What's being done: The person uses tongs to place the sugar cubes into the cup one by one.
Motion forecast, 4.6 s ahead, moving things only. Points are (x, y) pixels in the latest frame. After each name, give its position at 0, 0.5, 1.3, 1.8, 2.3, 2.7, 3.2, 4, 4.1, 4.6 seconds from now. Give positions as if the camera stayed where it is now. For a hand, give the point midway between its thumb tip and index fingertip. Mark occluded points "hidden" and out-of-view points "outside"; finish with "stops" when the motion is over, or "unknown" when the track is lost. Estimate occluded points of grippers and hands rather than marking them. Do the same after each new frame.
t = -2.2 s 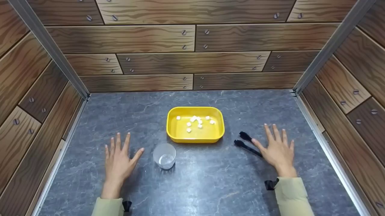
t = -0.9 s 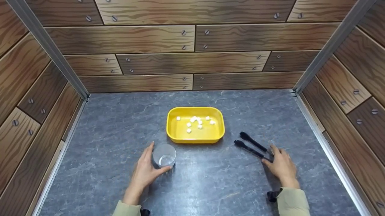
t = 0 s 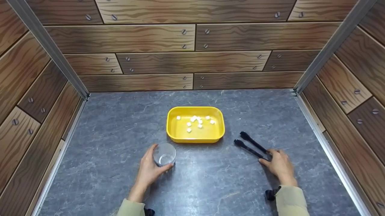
black tongs: (254, 149) (255, 149) (256, 139) (241, 131) (223, 130) (211, 131) (206, 131) stops
right hand: (266, 156) (267, 158) (268, 149) (256, 141) (238, 137) (226, 137) (221, 138) stops

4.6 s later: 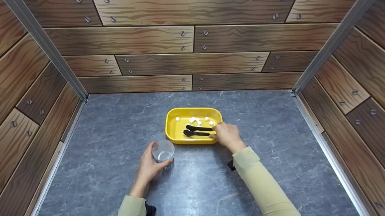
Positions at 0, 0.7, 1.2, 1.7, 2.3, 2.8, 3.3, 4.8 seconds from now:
black tongs: (202, 131) (203, 131) (204, 131) (197, 133) (188, 142) (200, 133) (207, 129) (209, 131)
white sugar cube: (188, 131) (188, 131) (188, 131) (188, 131) (188, 131) (160, 156) stops
right hand: (218, 138) (219, 138) (221, 140) (216, 141) (205, 149) (217, 141) (224, 137) (225, 139)

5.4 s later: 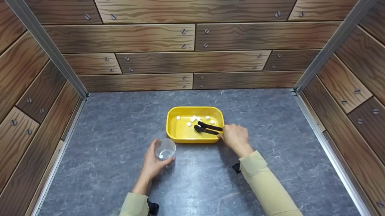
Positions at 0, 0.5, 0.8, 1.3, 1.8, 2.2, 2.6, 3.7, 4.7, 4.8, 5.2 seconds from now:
black tongs: (210, 130) (210, 129) (210, 128) (209, 127) (201, 130) (191, 140) (189, 141) (210, 127) stops
white sugar cube: (200, 126) hidden hidden hidden hidden hidden (168, 149) (170, 155) stops
right hand: (227, 138) (227, 137) (227, 137) (226, 137) (220, 139) (212, 150) (208, 150) (227, 137) stops

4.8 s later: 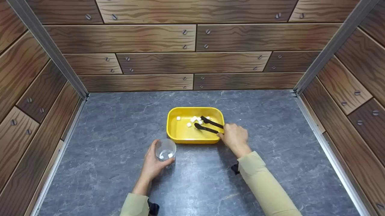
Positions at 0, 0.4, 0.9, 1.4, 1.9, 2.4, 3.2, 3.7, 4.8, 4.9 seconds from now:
black tongs: (211, 127) (209, 127) (209, 128) (207, 127) (201, 128) (188, 138) (189, 142) (196, 133) (201, 127) (201, 127)
white sugar cube: (201, 122) (201, 122) (199, 124) hidden hidden hidden (164, 151) stops
right hand: (227, 136) (226, 137) (225, 137) (223, 136) (219, 137) (208, 147) (206, 147) (214, 139) (218, 132) (217, 132)

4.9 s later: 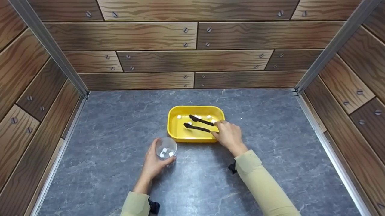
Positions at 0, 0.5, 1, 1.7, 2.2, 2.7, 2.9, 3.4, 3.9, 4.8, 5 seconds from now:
black tongs: (202, 125) (201, 126) (202, 126) (202, 126) (202, 126) (200, 126) (197, 129) (186, 142) (197, 130) (200, 126) (197, 126)
white sugar cube: (189, 123) (189, 123) (189, 123) hidden hidden hidden hidden hidden (167, 153) stops
right hand: (218, 131) (217, 132) (218, 133) (219, 134) (219, 133) (218, 134) (217, 137) (207, 148) (215, 138) (216, 133) (214, 132)

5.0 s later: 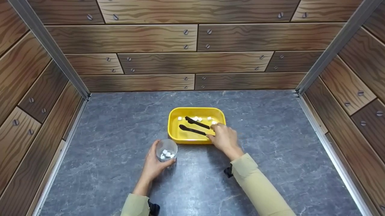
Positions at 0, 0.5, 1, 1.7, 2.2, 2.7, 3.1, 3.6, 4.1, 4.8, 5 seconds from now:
black tongs: (197, 127) (193, 125) (191, 124) (190, 123) (189, 123) (192, 123) (193, 122) (195, 122) (194, 128) (185, 148) (187, 146)
white sugar cube: (180, 118) (180, 118) (180, 118) (180, 118) hidden hidden hidden hidden hidden hidden (169, 153)
right hand: (214, 134) (210, 133) (208, 132) (206, 132) (206, 133) (208, 133) (210, 133) (213, 134) (213, 138) (207, 155) (207, 153)

